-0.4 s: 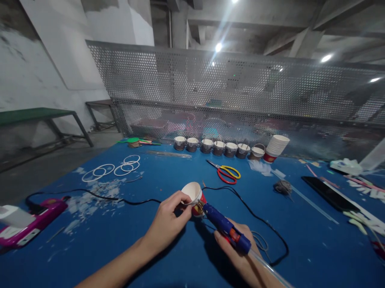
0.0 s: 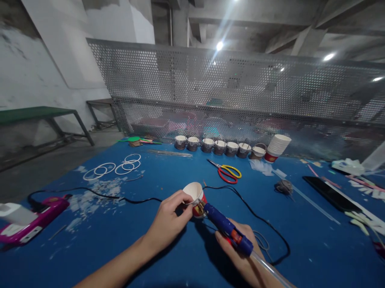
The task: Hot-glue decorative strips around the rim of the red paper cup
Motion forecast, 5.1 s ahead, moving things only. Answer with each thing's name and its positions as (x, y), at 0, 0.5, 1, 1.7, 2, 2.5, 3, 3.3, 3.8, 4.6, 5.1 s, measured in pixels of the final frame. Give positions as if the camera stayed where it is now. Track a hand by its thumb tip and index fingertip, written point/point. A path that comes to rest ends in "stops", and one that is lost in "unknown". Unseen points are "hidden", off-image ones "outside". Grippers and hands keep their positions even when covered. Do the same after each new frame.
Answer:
red and white paper cup: (196, 199) (196, 202) (196, 203) (197, 206) (197, 205) (197, 205) (198, 209) (198, 202) (206, 212) (207, 222) (207, 227)
blue hot glue gun: (227, 230) (228, 234) (225, 235) (235, 222) (231, 230) (230, 232) (239, 216) (246, 210) (229, 224) (234, 218) (235, 212)
thin grey twine strip: (194, 202) (194, 203) (193, 203) (195, 204) (194, 202) (194, 202) (193, 203) (194, 199) (206, 210) (208, 217) (208, 215)
left hand: (191, 204)/(194, 210) (190, 204)/(191, 211) (190, 205)/(192, 212) (189, 205)/(190, 213) (189, 204)/(190, 213) (189, 205)/(190, 213) (188, 205)/(187, 213) (190, 203)/(190, 209) (204, 213)/(206, 221) (205, 218)/(209, 226) (204, 215)/(206, 224)
right hand: (216, 233)/(225, 247) (217, 235)/(230, 251) (214, 237)/(226, 252) (222, 223)/(236, 243) (218, 232)/(234, 250) (217, 235)/(232, 251) (227, 216)/(240, 245) (224, 212)/(227, 215) (215, 218)/(216, 220) (217, 216)/(222, 221) (218, 212)/(223, 216)

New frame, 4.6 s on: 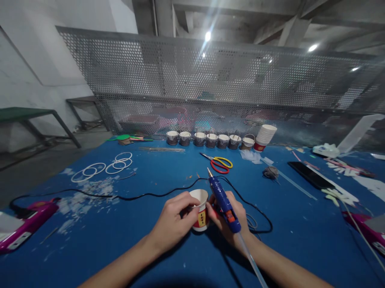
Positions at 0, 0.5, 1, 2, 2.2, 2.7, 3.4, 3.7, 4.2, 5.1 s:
red and white paper cup: (200, 210) (200, 214) (198, 206) (186, 192) (185, 192) (186, 194) (186, 196) (187, 197) (197, 202) (200, 212)
blue hot glue gun: (224, 204) (225, 198) (230, 193) (234, 209) (225, 217) (221, 217) (221, 214) (226, 210) (223, 205) (225, 204)
thin grey twine strip: (200, 205) (200, 203) (196, 199) (186, 192) (185, 191) (186, 193) (186, 193) (185, 192) (197, 199) (200, 206)
left hand: (197, 206)/(201, 214) (196, 204)/(199, 212) (192, 200)/(194, 212) (182, 194)/(186, 200) (182, 193)/(185, 200) (182, 196)/(186, 203) (181, 196)/(185, 202) (181, 194)/(183, 201) (197, 201)/(198, 209) (198, 209)/(202, 214)
right hand: (209, 204)/(213, 207) (210, 200)/(214, 203) (215, 195)/(217, 198) (218, 213)/(224, 228) (212, 219)/(224, 234) (208, 220)/(219, 233) (210, 216)/(222, 231) (213, 212)/(224, 226) (205, 206)/(208, 204) (210, 203)/(214, 207)

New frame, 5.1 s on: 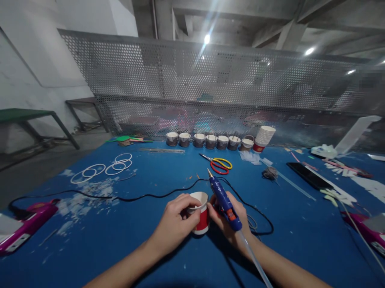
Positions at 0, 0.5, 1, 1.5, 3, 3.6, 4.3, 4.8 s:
red and white paper cup: (200, 213) (200, 208) (201, 205) (193, 197) (189, 199) (190, 201) (191, 196) (197, 199)
blue hot glue gun: (225, 204) (234, 196) (228, 207) (236, 203) (224, 212) (223, 213) (226, 200) (218, 211)
thin grey twine strip: (200, 206) (197, 200) (199, 201) (191, 193) (187, 192) (187, 193) (186, 187) (197, 200)
left hand: (198, 210)/(202, 215) (193, 204)/(197, 209) (197, 208)/(199, 210) (189, 197)/(189, 204) (185, 197)/(184, 203) (183, 198)/(184, 202) (184, 194)/(182, 198) (196, 206)/(199, 209)
right hand: (210, 204)/(214, 208) (215, 197)/(217, 199) (209, 209)/(212, 205) (220, 204)/(219, 214) (213, 214)/(227, 227) (210, 216)/(226, 228) (212, 204)/(215, 207) (204, 212)/(208, 209)

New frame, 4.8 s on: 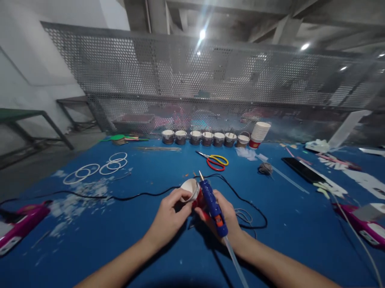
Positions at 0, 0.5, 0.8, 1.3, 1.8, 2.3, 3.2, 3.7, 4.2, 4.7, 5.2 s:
red and white paper cup: (192, 196) (196, 203) (197, 206) (195, 213) (195, 212) (195, 208) (189, 197) (184, 192) (185, 193) (185, 195) (189, 197)
blue hot glue gun: (213, 207) (218, 202) (219, 202) (219, 202) (224, 199) (221, 204) (227, 201) (216, 214) (214, 214) (216, 212) (226, 201)
thin grey twine strip: (192, 197) (198, 201) (197, 203) (196, 202) (194, 201) (194, 200) (188, 192) stops
left hand: (192, 202)/(194, 206) (194, 206)/(198, 212) (194, 205)/(198, 213) (192, 205)/(198, 211) (190, 204)/(194, 210) (188, 205)/(193, 210) (182, 199)/(185, 201) (179, 196)/(180, 199) (181, 197)/(182, 200) stops
right hand: (199, 208)/(203, 205) (203, 205)/(207, 205) (205, 204)/(208, 205) (205, 203)/(209, 204) (209, 199)/(210, 199) (205, 207)/(209, 205) (212, 205)/(210, 212) (203, 215)/(217, 228) (204, 215)/(216, 228) (204, 214)/(218, 226) (208, 204)/(216, 211)

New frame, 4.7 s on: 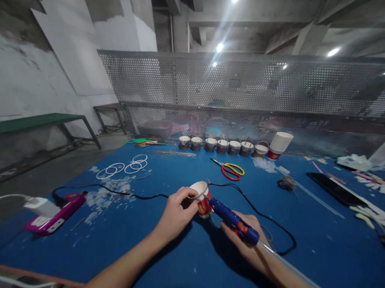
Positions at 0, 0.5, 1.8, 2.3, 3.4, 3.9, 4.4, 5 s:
red and white paper cup: (202, 199) (206, 202) (213, 218) (213, 214) (210, 202) (203, 195) (203, 194) (202, 198)
blue hot glue gun: (234, 222) (244, 211) (236, 214) (241, 210) (238, 222) (238, 223) (233, 225) (235, 222)
thin grey twine strip: (201, 194) (203, 195) (214, 210) (211, 206) (208, 199) (201, 193) stops
left hand: (195, 202)/(199, 204) (198, 203)/(200, 206) (209, 213)/(212, 222) (206, 209)/(209, 215) (206, 205)/(204, 211) (198, 199)/(198, 201) (197, 200)/(199, 203) (196, 199)/(198, 205)
right hand: (222, 221)/(235, 237) (225, 211)/(233, 220) (221, 213)/(225, 215) (225, 208)/(229, 211) (222, 218)/(226, 221) (224, 221)/(235, 237) (222, 223)/(234, 240) (224, 221)/(236, 238)

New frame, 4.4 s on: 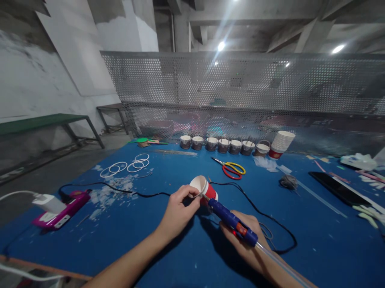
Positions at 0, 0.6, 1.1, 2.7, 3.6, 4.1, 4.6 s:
red and white paper cup: (204, 192) (203, 196) (202, 199) (202, 202) (215, 208) (216, 215) (216, 219)
blue hot glue gun: (233, 222) (236, 219) (235, 220) hidden (236, 215) (239, 213) (240, 211)
thin grey twine strip: (202, 192) (202, 192) (201, 193) (201, 193) (214, 206) stops
left hand: (198, 198)/(200, 201) (196, 197)/(199, 202) (194, 198)/(197, 204) (193, 197)/(195, 204) (212, 208)/(214, 218) (212, 212)/(216, 219) (213, 213)/(213, 218)

